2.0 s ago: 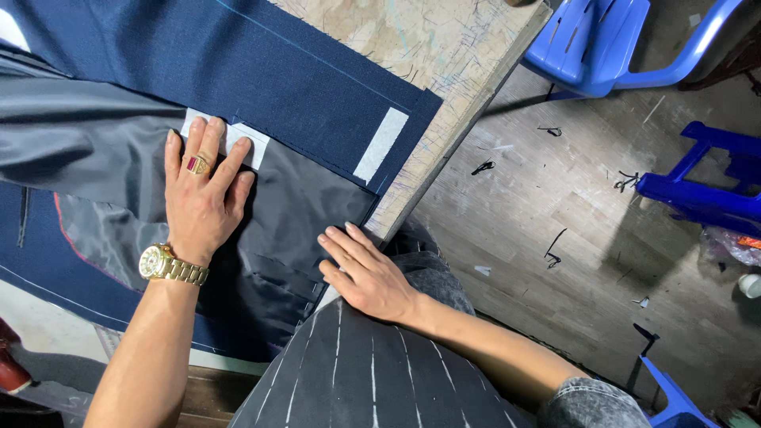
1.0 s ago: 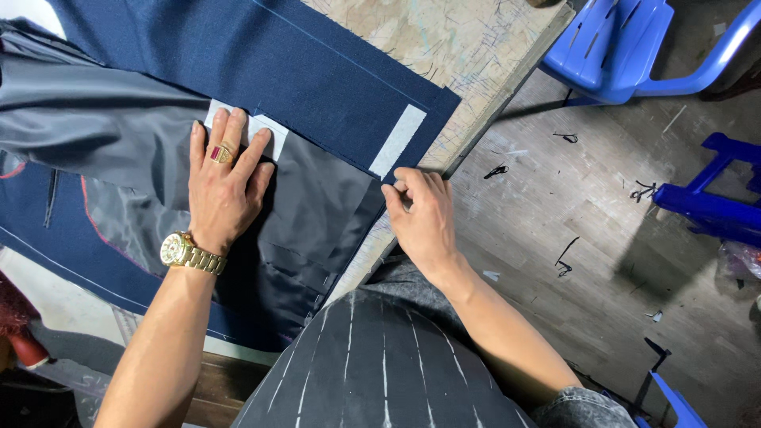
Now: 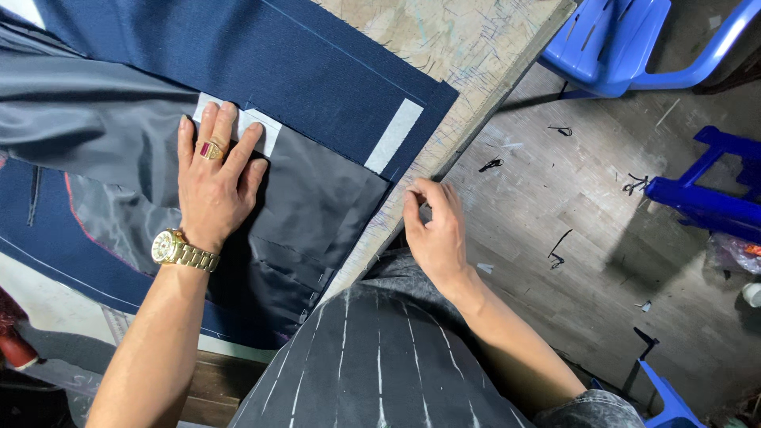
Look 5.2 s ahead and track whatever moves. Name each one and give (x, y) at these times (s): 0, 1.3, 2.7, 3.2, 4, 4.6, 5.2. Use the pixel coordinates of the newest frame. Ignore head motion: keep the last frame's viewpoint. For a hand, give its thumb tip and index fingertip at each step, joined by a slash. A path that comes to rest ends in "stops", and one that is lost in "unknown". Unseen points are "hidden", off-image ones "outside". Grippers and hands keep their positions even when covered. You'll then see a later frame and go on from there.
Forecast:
left hand: (265, 156)/(261, 125) (267, 157)/(261, 125) (266, 154)/(264, 128) (261, 155)/(260, 129) (258, 157)/(253, 130) (247, 154)/(239, 123) (257, 153)/(244, 122)
right hand: (407, 197)/(407, 188) (324, 220)/(330, 207) (413, 205)/(416, 196) (362, 243)/(365, 232) (391, 164)/(382, 152) (286, 178)/(277, 165) (281, 170)/(276, 160)

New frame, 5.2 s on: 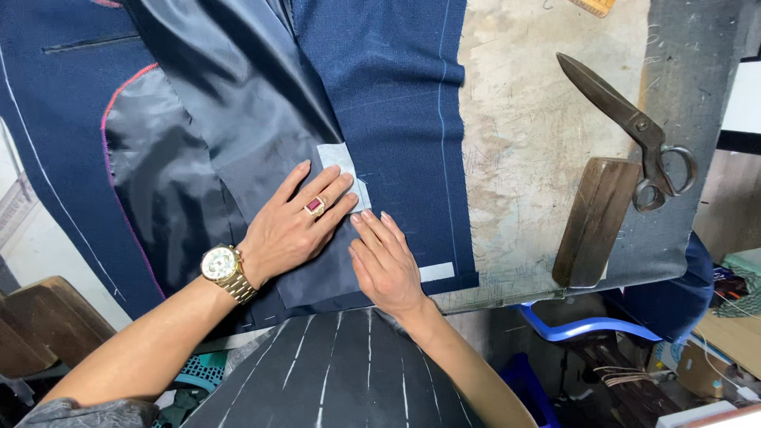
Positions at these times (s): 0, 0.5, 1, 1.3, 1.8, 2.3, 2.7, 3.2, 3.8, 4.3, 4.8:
left hand: (339, 217)/(357, 196) (342, 213)/(360, 194) (343, 213)/(361, 194) (342, 214)/(360, 196) (348, 225)/(364, 210) (367, 236)/(368, 214) (376, 240)/(369, 214) (373, 237)/(368, 215) (375, 242)/(367, 215) (369, 241)/(365, 216) (374, 251)/(366, 214)
right hand: (345, 246)/(349, 237) (347, 245)/(349, 236) (350, 244)/(351, 237) (352, 244)/(352, 238) (418, 282)/(412, 266) (346, 295)/(352, 279) (330, 342)/(336, 334) (384, 325)/(392, 319) (368, 332)/(378, 327) (395, 324)/(400, 315) (341, 343)/(338, 340)

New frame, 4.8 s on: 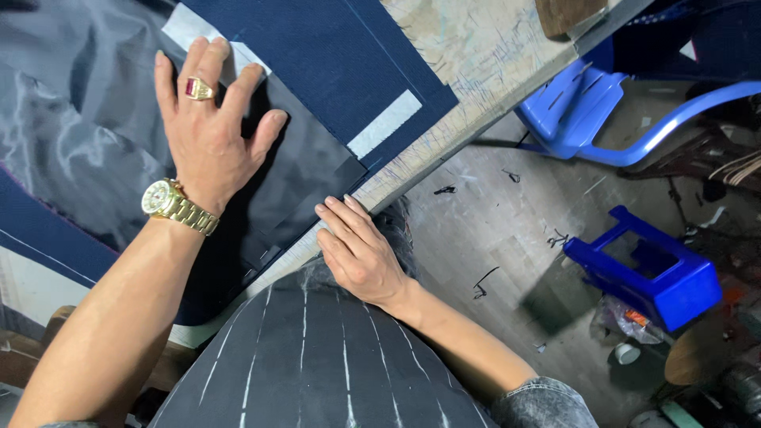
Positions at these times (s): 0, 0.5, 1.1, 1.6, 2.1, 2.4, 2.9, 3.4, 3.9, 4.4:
navy jacket panel with grey lining: (125, 26) (125, 26) (125, 26) (125, 26) (125, 26) (114, 9) outside (87, 17) stops
left hand: (285, 105)/(255, 70) (285, 104)/(256, 71) (281, 107)/(252, 71) (208, 202)/(187, 178) (77, 253)/(32, 268) (42, 250)/(43, 263) outside (305, 169)/(304, 147) (282, 189)/(279, 178) (110, 352)/(102, 342)
right hand: (325, 233)/(320, 232) (334, 222)/(332, 213) (358, 199)/(357, 185) (384, 157)/(383, 143) (385, 159)/(389, 140) (361, 162)/(384, 138) (363, 157)/(385, 134) (356, 159)/(383, 135) (369, 163)/(381, 147) (385, 142)/(388, 123)

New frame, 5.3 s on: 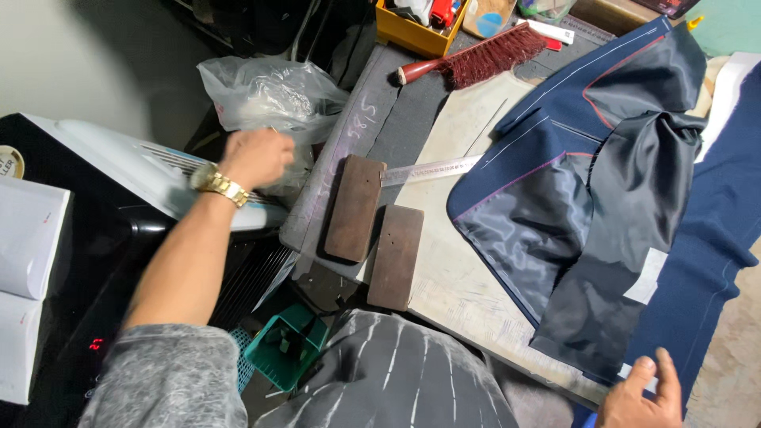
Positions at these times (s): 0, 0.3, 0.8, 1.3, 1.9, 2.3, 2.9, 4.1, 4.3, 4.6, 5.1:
needle with white thread: hidden hidden (438, 194) (514, 246) (684, 421) outside outside outside outside outside outside
left hand: (293, 155)/(283, 168) (297, 124)/(288, 139) (440, 186)/(431, 195) (546, 209)/(546, 210) (728, 415)/(723, 415) outside outside outside outside outside outside
right hand: (648, 362)/(659, 348) (538, 270)/(538, 260) (404, 209)/(425, 175) (517, 265)/(533, 247) outside/(680, 427) outside outside outside outside outside outside

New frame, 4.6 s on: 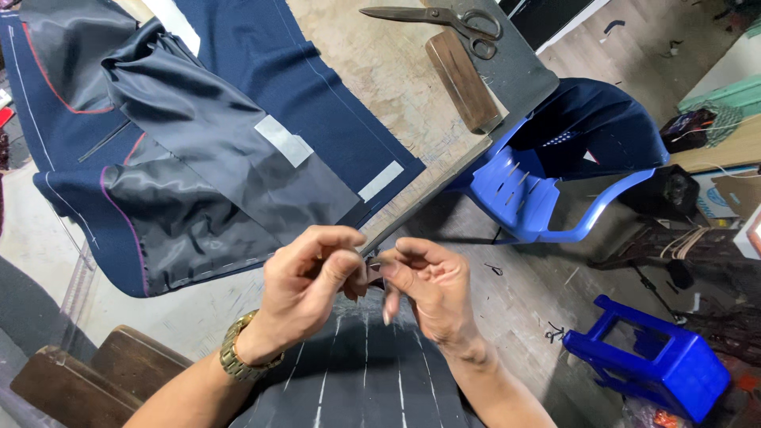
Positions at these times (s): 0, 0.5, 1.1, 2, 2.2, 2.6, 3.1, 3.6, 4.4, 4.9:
needle with white thread: (367, 260) (299, 272) (282, 279) (284, 171) (285, 158) (302, 170) (314, 170) (316, 176) stops
left hand: (350, 253)/(358, 235) (262, 231)/(277, 233) (260, 239)/(275, 243) (166, 119)/(169, 119) (300, 184)/(298, 189) (316, 195)/(316, 196) (333, 201)/(336, 200) stops
right hand: (382, 269)/(394, 248) (321, 315)/(326, 292) (298, 288)/(294, 279) (411, 243)/(408, 233) (359, 252)/(358, 245) (352, 230)/(354, 224) (347, 238)/(347, 233) stops

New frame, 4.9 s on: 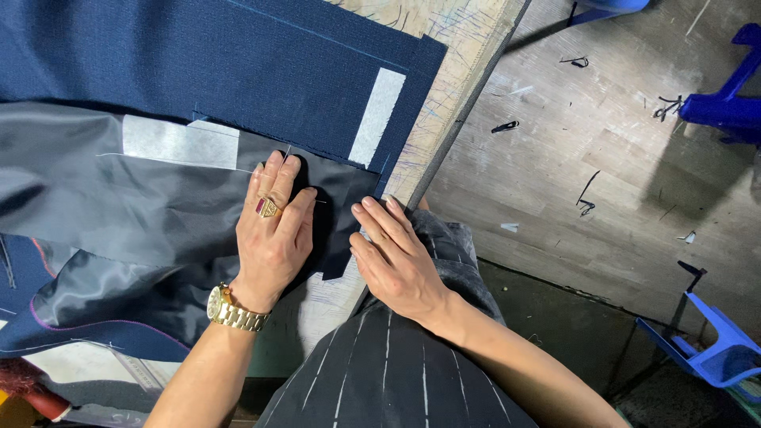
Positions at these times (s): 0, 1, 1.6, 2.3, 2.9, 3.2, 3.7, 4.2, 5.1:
needle with white thread: (253, 172) (256, 180) (248, 180) (236, 177) (240, 173) (244, 172) (247, 168) (248, 169) (282, 179)
left hand: (311, 194)/(313, 190) (248, 181)/(245, 177) (233, 187)/(236, 182) (218, 183)/(226, 176) (220, 179)/(229, 174) (236, 172)/(234, 168) (238, 172)/(239, 169) (238, 171)/(239, 170) (256, 177)/(263, 179)
right hand: (351, 243)/(350, 234) (343, 247)/(344, 234) (308, 250)/(308, 240) (279, 231)/(276, 211) (277, 233)/(278, 215) (291, 228)/(291, 211) (312, 233)/(311, 217) (321, 237)/(323, 222) (356, 270)/(357, 259)

